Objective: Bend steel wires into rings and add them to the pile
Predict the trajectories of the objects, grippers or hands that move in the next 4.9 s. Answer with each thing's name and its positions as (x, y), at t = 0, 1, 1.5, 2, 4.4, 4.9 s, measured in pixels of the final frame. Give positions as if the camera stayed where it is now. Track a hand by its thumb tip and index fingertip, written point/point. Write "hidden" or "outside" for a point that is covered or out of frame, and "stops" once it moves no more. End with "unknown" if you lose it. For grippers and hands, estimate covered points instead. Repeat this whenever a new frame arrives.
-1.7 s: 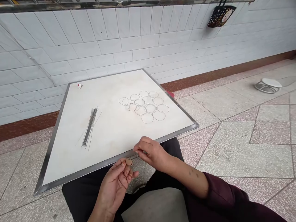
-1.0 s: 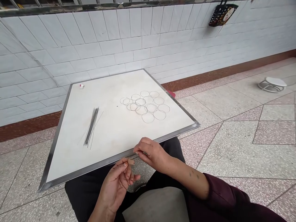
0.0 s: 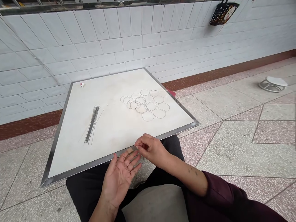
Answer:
thin steel wire ring: (136, 158) (134, 159) (133, 159) (134, 159) (159, 115) (155, 121)
left hand: (118, 152)/(131, 149) (124, 158)/(125, 153) (124, 160)/(119, 148) (124, 159)/(119, 149) unknown
right hand: (139, 148)/(136, 148) (138, 149)/(135, 150) (137, 148)/(133, 150) (138, 147)/(136, 148) (163, 111)/(161, 112) (157, 113)/(155, 115)

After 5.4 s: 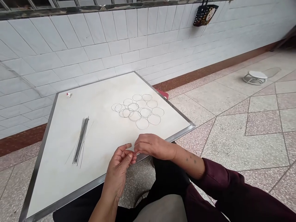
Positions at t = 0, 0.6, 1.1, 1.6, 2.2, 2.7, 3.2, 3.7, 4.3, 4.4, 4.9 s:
thin steel wire ring: (140, 158) (140, 167) (143, 177) (142, 180) (139, 180) (138, 181) (140, 185) (138, 187) (131, 180) (129, 180) (126, 177)
left hand: (134, 152)/(132, 145) (136, 165)/(134, 155) (140, 175)/(138, 159) (140, 181)/(135, 163) (136, 181)/(132, 162) (136, 181)/(132, 163) (138, 186)/(132, 168) (136, 189)/(129, 168) (128, 185)/(120, 167) (126, 184)/(118, 166) (119, 182)/(109, 165)
right hand: (138, 153)/(135, 153) (137, 167)/(135, 165) (139, 177)/(138, 176) (138, 182)/(136, 184) (135, 182)/(132, 185) (136, 181)/(131, 186) (137, 188)/(132, 185) (136, 183)/(132, 187) (133, 172)/(136, 174) (135, 168)/(135, 174) (137, 169)/(136, 175)

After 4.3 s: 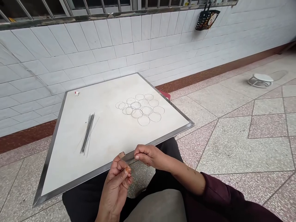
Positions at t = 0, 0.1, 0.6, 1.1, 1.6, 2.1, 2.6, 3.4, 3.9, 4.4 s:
thin steel wire ring: (132, 164) (130, 163) (128, 161) (128, 159) (126, 161) (131, 162) (133, 161) (134, 163) stops
left hand: (130, 167)/(123, 153) (128, 166)/(121, 153) (122, 164)/(113, 152) (121, 164)/(112, 153) (118, 165)/(110, 154) (123, 165)/(115, 154) (125, 164)/(116, 154) (127, 164)/(118, 153) stops
right hand: (134, 157)/(137, 160) (136, 153)/(135, 160) (137, 154)/(137, 159) (138, 152)/(136, 157) (136, 155)/(133, 153) (133, 192)/(131, 141) (132, 187)/(130, 142) (133, 187)/(131, 144) (132, 187)/(132, 145) (133, 185)/(133, 145)

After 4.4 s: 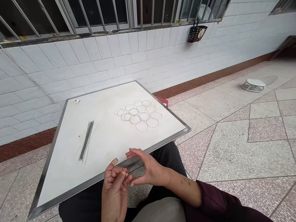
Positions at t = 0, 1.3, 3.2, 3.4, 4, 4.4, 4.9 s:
thin steel wire ring: (133, 168) (156, 124) (155, 124) (153, 126) (146, 142) (141, 146) (135, 141)
left hand: (125, 169)/(116, 159) (119, 167)/(117, 161) unknown
right hand: (131, 191)/(130, 150) (151, 129)/(157, 115) (150, 119)/(152, 121) (153, 119)/(152, 121) (141, 140)/(141, 141) (138, 140)/(137, 140) (133, 138)/(132, 138)

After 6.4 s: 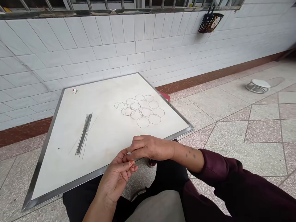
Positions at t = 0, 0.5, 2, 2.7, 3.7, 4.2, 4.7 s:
thin steel wire ring: (140, 160) (139, 161) (124, 152) (121, 158) (126, 162) (129, 165) (129, 163)
left hand: (134, 161)/(131, 150) (136, 165)/(131, 153) (115, 163)/(109, 154) (112, 169)/(104, 157) (121, 171)/(112, 157) (123, 174)/(116, 157) (121, 174)/(114, 158)
right hand: (135, 157)/(129, 163) (134, 160)/(132, 160) (123, 174)/(125, 167) (131, 168)/(132, 165) (136, 155)/(138, 155) (139, 154)/(140, 155) (137, 152)/(137, 152)

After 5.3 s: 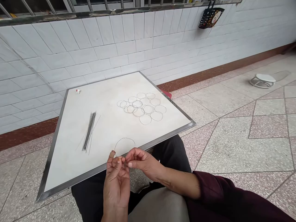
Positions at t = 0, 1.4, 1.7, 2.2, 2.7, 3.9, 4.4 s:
thin steel wire ring: (125, 150) (131, 157) (130, 156) (133, 156) (134, 153) (144, 130) (148, 118)
left hand: (120, 160)/(113, 152) (123, 161)/(116, 152) (122, 161)/(116, 152) (127, 161)/(120, 152) (130, 160)/(123, 150) (132, 148)/(129, 143) (124, 150)/(123, 147)
right hand: (129, 167)/(129, 160) (131, 180)/(132, 137) (128, 187)/(133, 137) (128, 177)/(133, 140) (130, 172)/(132, 140) (140, 140)/(144, 122) (143, 123)/(149, 112)

